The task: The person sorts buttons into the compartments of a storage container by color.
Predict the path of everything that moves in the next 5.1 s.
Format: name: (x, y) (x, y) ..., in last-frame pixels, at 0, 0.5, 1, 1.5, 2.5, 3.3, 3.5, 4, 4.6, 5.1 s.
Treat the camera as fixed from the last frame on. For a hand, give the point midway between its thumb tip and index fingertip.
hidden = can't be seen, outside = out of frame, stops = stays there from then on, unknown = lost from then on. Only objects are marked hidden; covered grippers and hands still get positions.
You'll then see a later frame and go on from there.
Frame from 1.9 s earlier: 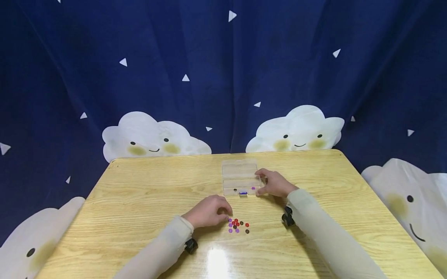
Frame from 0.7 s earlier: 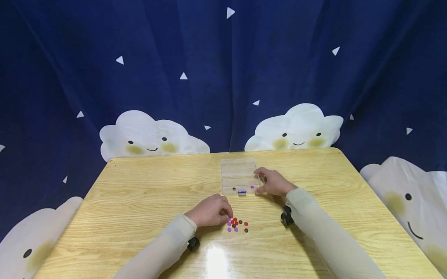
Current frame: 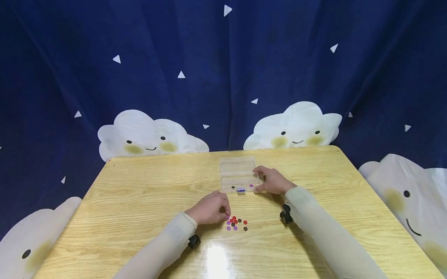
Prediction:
purple button: (228, 217) (227, 216) (227, 215) (227, 210) (227, 199) (231, 183) (233, 181) (241, 180) (248, 182) (249, 183)
left hand: (229, 217) (229, 217) (229, 214) (229, 208) (230, 198) (234, 183) (236, 181) (243, 179) (249, 181) (250, 182)

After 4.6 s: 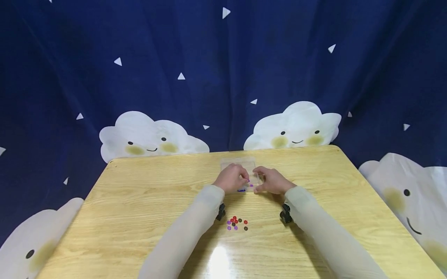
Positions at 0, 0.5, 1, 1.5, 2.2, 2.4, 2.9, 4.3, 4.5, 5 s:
left hand: (249, 181) (250, 181) (252, 183) (250, 184) (234, 202) (229, 204) (235, 214) (235, 218) (236, 218) (234, 215)

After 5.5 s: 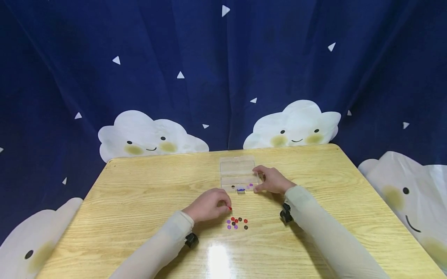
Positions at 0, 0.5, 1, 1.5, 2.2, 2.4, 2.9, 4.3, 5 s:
red button: (230, 208) (224, 204) (222, 196) (225, 185) (228, 176) (231, 174) (234, 173) (239, 175) (237, 180)
left hand: (232, 209) (225, 204) (223, 197) (225, 186) (229, 176) (231, 175) (234, 173) stops

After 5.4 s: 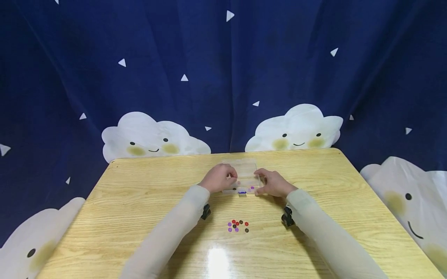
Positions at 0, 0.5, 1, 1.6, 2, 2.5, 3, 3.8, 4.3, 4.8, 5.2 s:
black button: (247, 230) (247, 230) (247, 230) (247, 230) (247, 230) (247, 230) (247, 230) (247, 229) (248, 229) (248, 224) (241, 214)
left hand: (238, 179) (240, 195) (236, 212) (239, 219) (242, 221) (243, 223) (251, 228) (249, 229) (249, 228) (250, 223) (243, 215)

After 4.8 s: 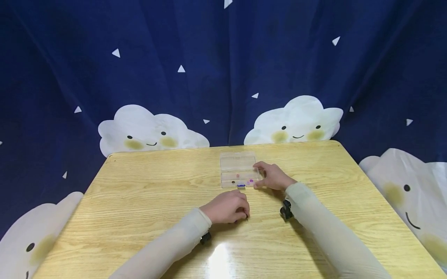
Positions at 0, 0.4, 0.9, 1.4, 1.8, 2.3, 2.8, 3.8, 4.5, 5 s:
black button: (247, 218) (240, 208) (227, 189) (227, 180) (229, 178) (229, 179) (229, 180) stops
left hand: (249, 216) (242, 209) (229, 190) (229, 180) (230, 178) (231, 179) (231, 179) (229, 181) (232, 194) (235, 211)

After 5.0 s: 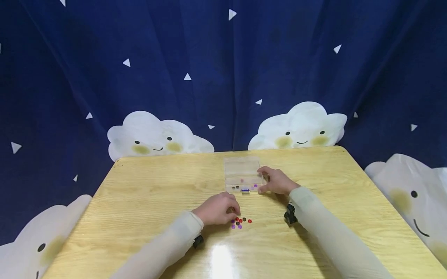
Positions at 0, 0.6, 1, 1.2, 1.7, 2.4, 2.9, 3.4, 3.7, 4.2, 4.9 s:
red button: (237, 219) (237, 219) (237, 218) (237, 218) (235, 218) (235, 218) (227, 207) (217, 197) (212, 189) (216, 182) (228, 177)
left hand: (239, 215) (240, 218) (239, 218) (238, 218) (236, 219) (234, 218) (229, 208) (217, 198) (214, 189) (218, 183) (229, 177)

